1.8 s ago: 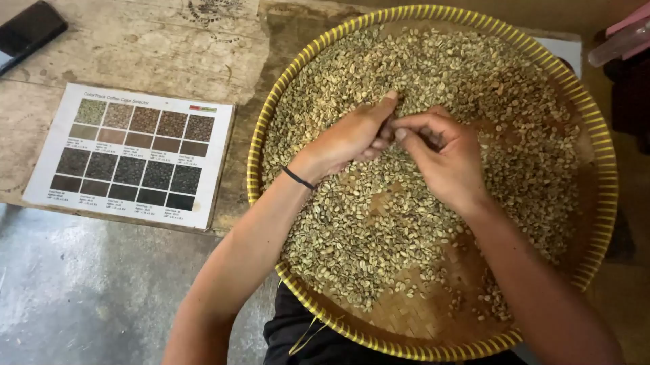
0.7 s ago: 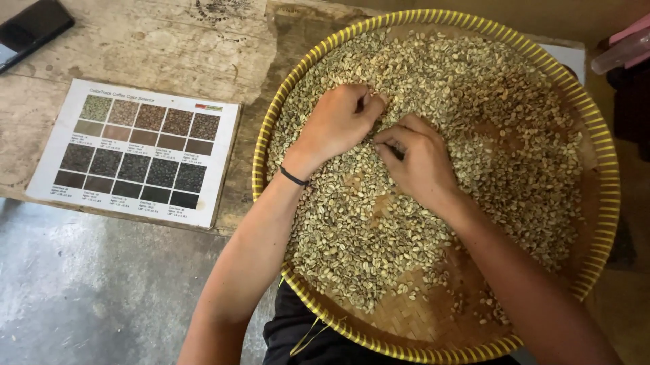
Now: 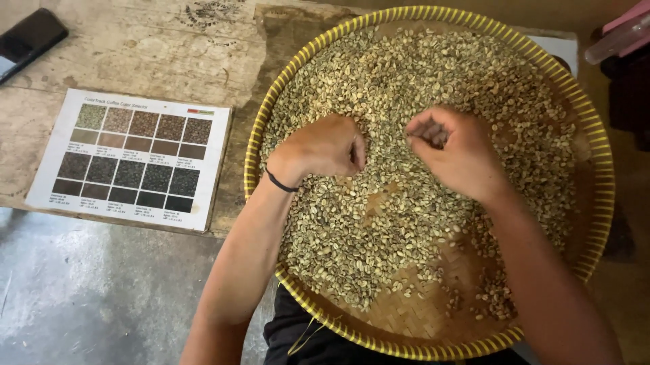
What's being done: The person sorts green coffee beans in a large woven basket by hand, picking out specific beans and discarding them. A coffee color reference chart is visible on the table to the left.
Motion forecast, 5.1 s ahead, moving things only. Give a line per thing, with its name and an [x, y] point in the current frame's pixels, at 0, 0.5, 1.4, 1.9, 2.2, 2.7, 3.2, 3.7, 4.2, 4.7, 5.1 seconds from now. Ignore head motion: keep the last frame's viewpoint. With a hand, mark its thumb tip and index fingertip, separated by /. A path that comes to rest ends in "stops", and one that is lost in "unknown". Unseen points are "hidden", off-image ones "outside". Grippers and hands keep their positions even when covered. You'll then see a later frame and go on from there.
small handful of dark coffee beans: hidden hidden [386, 147] [386, 152] [386, 153] [387, 154] [387, 155] [391, 169] [391, 155] [469, 171] [532, 185]
left hand: [353, 168]/[359, 170] [348, 176]/[350, 172] [403, 132]/[410, 130] [399, 119]/[400, 135] [389, 100]/[380, 127] [388, 101]/[381, 127] [401, 113]/[405, 146] [409, 114]/[416, 171] [398, 99]/[419, 143] [528, 140]/[520, 138] outside
right hand: [416, 148]/[412, 138] [391, 191]/[389, 189] [403, 140]/[404, 145] [401, 143]/[394, 143] [403, 172]/[399, 178] [389, 182]/[391, 181] [414, 152]/[413, 150] [405, 157]/[405, 157] [457, 107]/[439, 107] [506, 98]/[471, 97] [626, 123]/[593, 101]

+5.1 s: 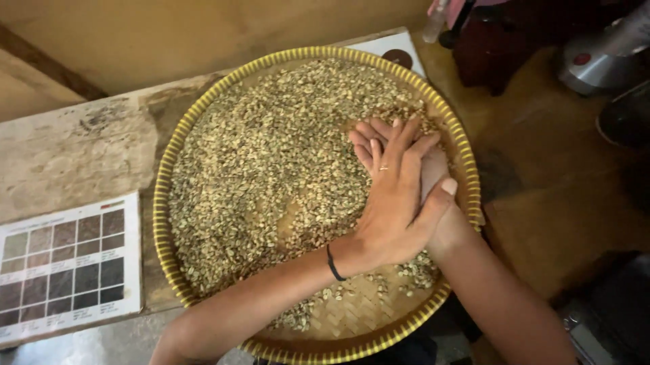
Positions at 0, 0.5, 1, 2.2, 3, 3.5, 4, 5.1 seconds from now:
small handful of dark coffee beans: [397, 170] [467, 159] [582, 147] hidden hidden hidden hidden hidden
left hand: [447, 182]/[440, 138] [520, 172]/[589, 127] [569, 132]/[610, 116] [413, 237]/[436, 204] [282, 149]/[285, 120] [272, 148]/[275, 121] [266, 148]/[272, 119] [318, 188]/[317, 184]
right hand: [416, 102]/[389, 94] [543, 115]/[515, 87] [616, 116]/[600, 110] [486, 132]/[463, 122] [403, 171]/[391, 155] [337, 178]/[325, 173] [303, 165]/[300, 157] [336, 174]/[333, 175]

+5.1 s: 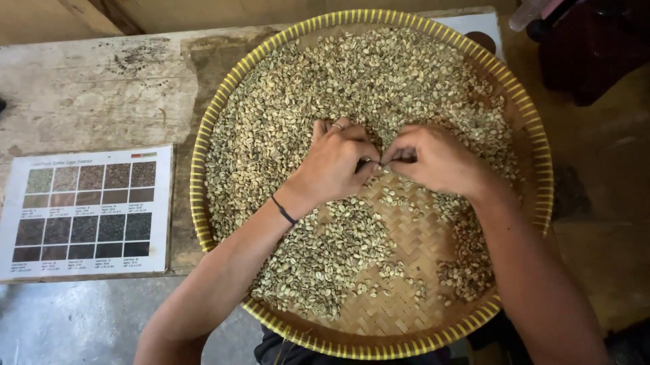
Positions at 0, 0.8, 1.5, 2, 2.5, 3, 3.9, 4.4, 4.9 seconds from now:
single coffee bean: hidden hidden hidden hidden hidden [372, 144] [381, 140] [478, 151] [607, 166]
left hand: [372, 173]/[371, 168] [365, 166]/[365, 165] [362, 184]/[365, 180] [360, 187]/[361, 186] [358, 163]/[359, 160] [370, 147]/[374, 143] [369, 150]/[383, 128] [399, 155]/[423, 138] [592, 168]/[636, 150]
right hand: [394, 161]/[389, 162] [391, 159]/[394, 159] [384, 168]/[385, 165] [388, 171]/[390, 169] [394, 160]/[392, 162] [380, 143]/[380, 139] [387, 140]/[382, 134] [532, 135]/[528, 127] [610, 173]/[614, 161]

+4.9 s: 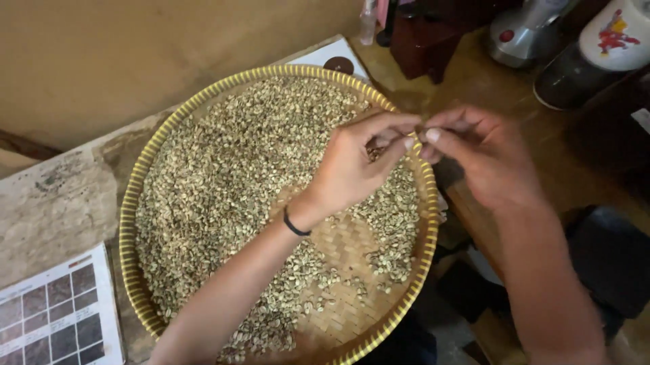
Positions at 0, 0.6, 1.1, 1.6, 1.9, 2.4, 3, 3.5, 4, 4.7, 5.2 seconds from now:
single coffee bean: [421, 136] [439, 129] [474, 106] [468, 111] [479, 116] [486, 113] hidden hidden hidden hidden hidden
left hand: [407, 142]/[421, 120] [434, 137]/[440, 125] [461, 115]/[475, 103] [463, 113]/[470, 107] [472, 116]/[474, 117] [473, 119]/[481, 112] [460, 132]/[470, 124] [199, 146]/[208, 143] [177, 210]/[175, 183] [170, 243]/[161, 221] [177, 238]/[160, 209]
right hand: [426, 140]/[424, 131] [442, 133]/[443, 121] [477, 109]/[475, 101] [478, 113]/[485, 107] [485, 118]/[493, 107] [501, 114]/[495, 100] [489, 117]/[488, 109] [395, 136]/[364, 123] [233, 141]/[212, 129] [273, 226]/[263, 224] [275, 166]/[276, 168]

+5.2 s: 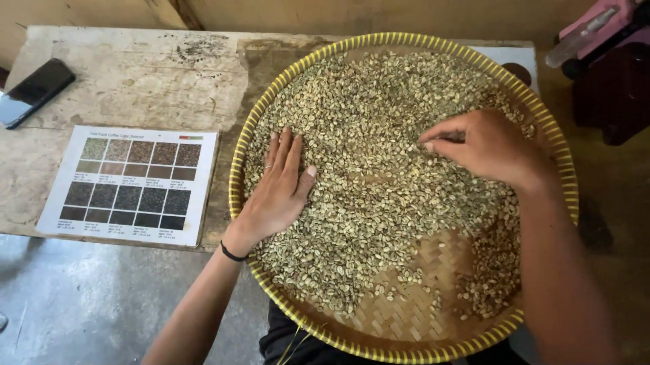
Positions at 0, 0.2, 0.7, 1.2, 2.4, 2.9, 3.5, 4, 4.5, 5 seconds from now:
left hand: [316, 167]/[299, 131] [324, 170]/[304, 133] [378, 172]/[346, 132] [472, 173]/[438, 126] [343, 161]/[331, 167] [328, 177]/[327, 174] [324, 172]/[320, 167] [330, 177]/[330, 176] [330, 173]/[331, 169] [338, 174]/[340, 172]
right hand: [432, 146]/[425, 148] [442, 138]/[431, 137] [458, 115]/[451, 111] [466, 105]/[457, 104] [392, 146]/[391, 146] [349, 171]/[343, 170] [346, 177]/[344, 170] [383, 147]/[384, 143] [371, 166]/[367, 162] [371, 163]/[368, 159]

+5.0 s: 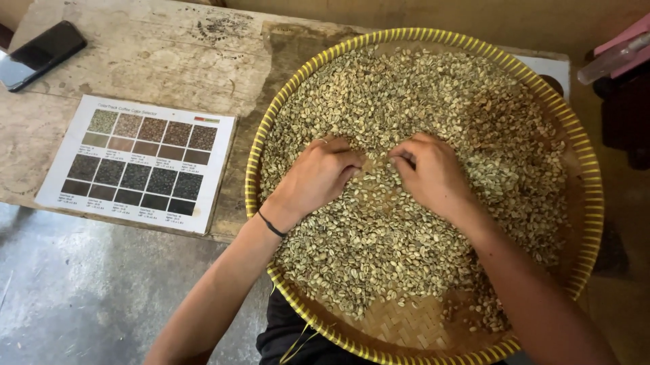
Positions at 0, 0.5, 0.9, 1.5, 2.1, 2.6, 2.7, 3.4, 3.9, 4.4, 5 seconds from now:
left hand: [361, 174]/[363, 171] [362, 169]/[363, 167] [365, 154]/[366, 153] [394, 144]/[396, 140] [402, 149]/[410, 149] [384, 133]/[406, 151] [384, 133]/[405, 151] [363, 139]/[379, 150] [387, 192]/[393, 186] [395, 192]/[400, 188] [400, 166]/[395, 172]
right hand: [396, 165]/[392, 161] [392, 169]/[388, 165] [387, 167]/[384, 163] [416, 140]/[415, 141] [408, 152]/[406, 149] [406, 153]/[397, 150] [403, 155]/[395, 151] [413, 188]/[409, 185] [402, 188]/[408, 184] [429, 164]/[432, 166] [427, 145]/[434, 139]

